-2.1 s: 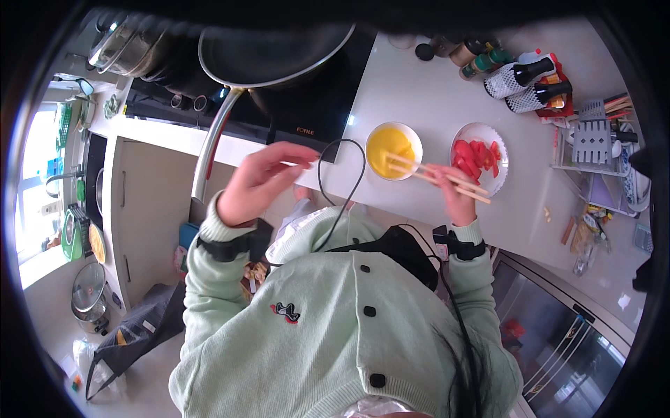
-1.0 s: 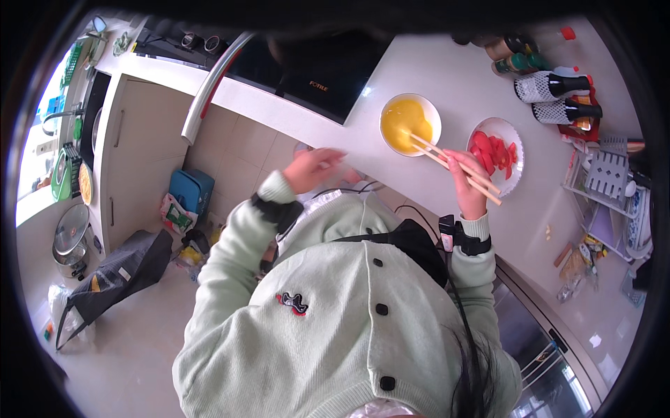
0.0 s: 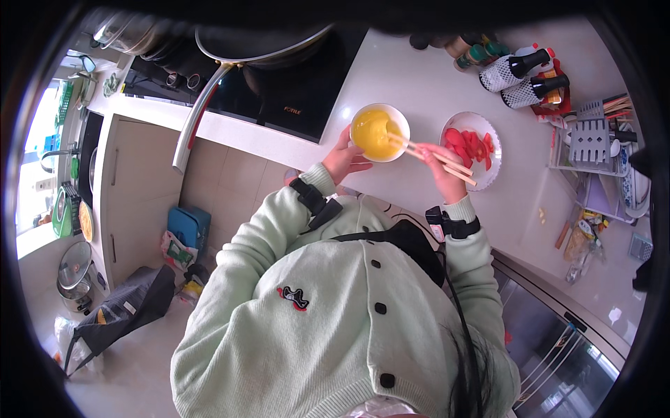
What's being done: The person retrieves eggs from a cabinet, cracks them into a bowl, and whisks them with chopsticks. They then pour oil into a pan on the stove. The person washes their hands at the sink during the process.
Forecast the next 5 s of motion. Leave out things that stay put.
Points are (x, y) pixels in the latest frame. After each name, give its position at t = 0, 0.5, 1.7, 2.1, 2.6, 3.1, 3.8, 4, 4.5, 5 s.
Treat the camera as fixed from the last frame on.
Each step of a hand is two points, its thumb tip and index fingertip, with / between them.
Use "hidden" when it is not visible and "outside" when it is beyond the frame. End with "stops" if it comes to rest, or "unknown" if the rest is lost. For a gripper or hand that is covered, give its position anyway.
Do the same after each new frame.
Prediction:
white bowl of beaten eggs: (379, 133) (379, 132) (372, 135) (369, 137) stops
pair of wooden chopsticks: (431, 158) (434, 151) (429, 148) (427, 148) (422, 150) (430, 139) (419, 146) (420, 144) (427, 139) (422, 146)
left hand: (364, 148)/(358, 126) (362, 148)/(361, 126) (354, 149)/(352, 123) (349, 149)/(345, 124) stops
right hand: (425, 152)/(419, 148) (432, 144)/(424, 140) (430, 137)/(423, 133) (421, 141)/(414, 137) (416, 143)/(410, 139) (424, 133)/(418, 128) (415, 137)/(408, 134) stops

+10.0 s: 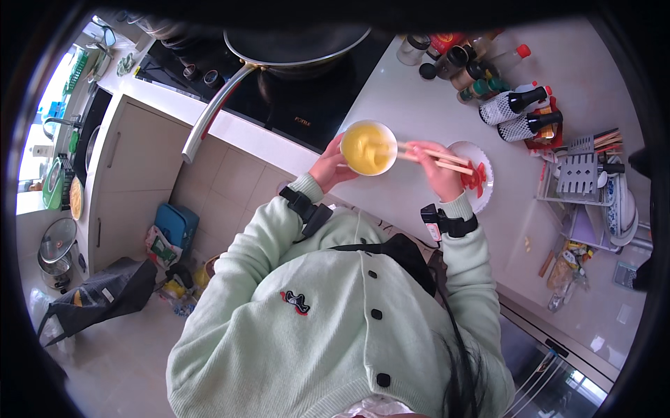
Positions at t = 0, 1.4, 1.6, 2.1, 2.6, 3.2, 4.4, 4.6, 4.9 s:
white bowl of beaten eggs: (368, 147) (374, 122) (375, 122) (368, 119) stops
pair of wooden chopsticks: (428, 157) (418, 132) (421, 125) (382, 103) (352, 93) (355, 110) (375, 125) (377, 123) (379, 121)
cooking oil bottle with yellow cap: hidden (413, 24) (413, 24) (413, 24) (413, 24) (427, 14) (425, 129) stops
left hand: (349, 159)/(347, 135) (354, 131)/(351, 109) (352, 132)/(344, 108) (379, 120)/(388, 83) (367, 91)/(377, 91) (377, 105)/(385, 99) (397, 146)/(410, 107) (397, 144)/(409, 106) (397, 140)/(410, 101)
right hand: (411, 153)/(406, 149) (410, 125)/(406, 124) (407, 121)/(405, 121) (361, 113)/(371, 108) outside outside (405, 55)/(433, 42) (410, 71)/(440, 55) (413, 62)/(444, 49)

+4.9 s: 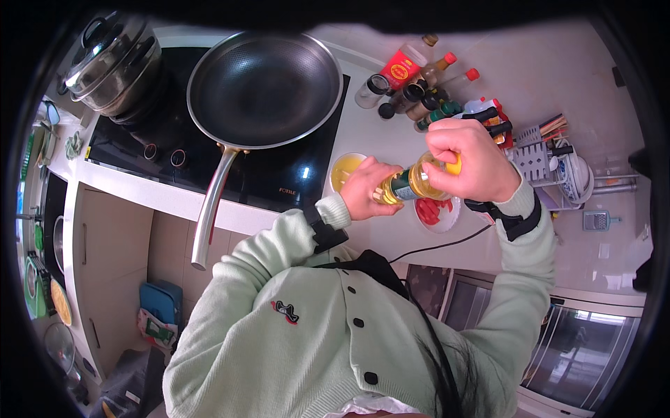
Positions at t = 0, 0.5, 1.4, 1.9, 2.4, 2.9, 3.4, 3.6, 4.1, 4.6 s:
cooking oil bottle with yellow cap: (415, 182) (406, 160) (380, 108) (357, 103) (348, 98) (335, 79) (377, 58) (396, 77) (383, 116) (381, 86)
left hand: (396, 208)/(402, 171) (397, 202)/(395, 165) (382, 176)/(379, 179) (389, 179)/(384, 186) (392, 183)/(388, 188) unknown
right hand: (431, 167)/(458, 156) (432, 160)/(474, 140) (353, 128)/(356, 98) (328, 126)/(328, 97) (317, 119)/(316, 90) (299, 100)/(302, 75) (343, 67)/(349, 58) (364, 87)/(369, 73) (357, 137)/(354, 106) (348, 102)/(350, 81)

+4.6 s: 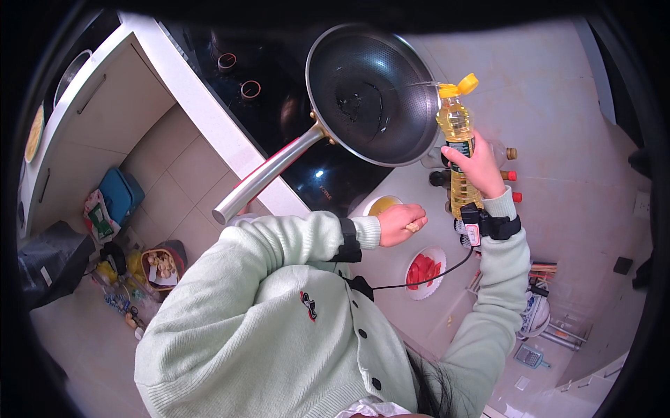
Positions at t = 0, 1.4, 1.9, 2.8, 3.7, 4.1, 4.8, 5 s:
cooking oil bottle with yellow cap: (460, 149) (494, 148) (501, 156) (516, 131) (468, 130) (472, 129) (510, 143) (510, 143)
left hand: (424, 222)/(416, 224) (426, 219)/(413, 221) (425, 218)/(413, 221) (424, 220)/(413, 221) (422, 223)/(412, 225) (423, 222)/(414, 223) (431, 219)/(432, 198) (415, 249)/(429, 211)
right hand: (444, 149)/(452, 133) (470, 145)/(479, 126) (485, 141)/(489, 133) (509, 122)/(519, 121) (461, 121)/(473, 120) (472, 116)/(493, 121) (406, 223)/(413, 200) (407, 216)/(410, 208)

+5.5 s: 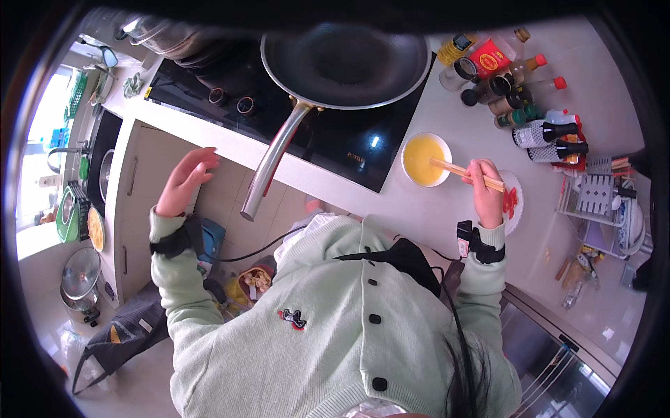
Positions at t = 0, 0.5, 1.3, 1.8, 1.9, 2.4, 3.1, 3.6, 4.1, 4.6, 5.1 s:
pair of wooden chopsticks: (467, 175) (465, 184) (456, 194) (459, 194) (461, 195) (461, 192) (460, 195) (463, 194) (462, 194) (462, 195) (468, 187)
frying pan with long steel handle: (344, 62) (344, 62) (336, 37) (330, 26) (329, 25) (349, 25) (335, 35) (336, 43) (343, 59) (348, 65) (348, 65)
left hand: (209, 164)/(218, 148) (255, 134)/(290, 127) (270, 104)/(294, 106) (278, 129)/(299, 116) (277, 142)/(300, 121) (242, 131)/(292, 107) (277, 127)/(309, 113) (288, 146)/(311, 129) (303, 161)/(317, 144) (251, 150)/(296, 152) (321, 174)/(332, 176)
right hand: (468, 164)/(465, 169) (471, 183)/(465, 183) (462, 192)/(459, 191) (465, 193)/(462, 192) (466, 193)/(461, 192) (465, 190)/(462, 188) (467, 194)/(463, 193) (470, 192)/(467, 189) (473, 196)/(467, 192) (478, 194)/(471, 189) (473, 190)/(466, 185)

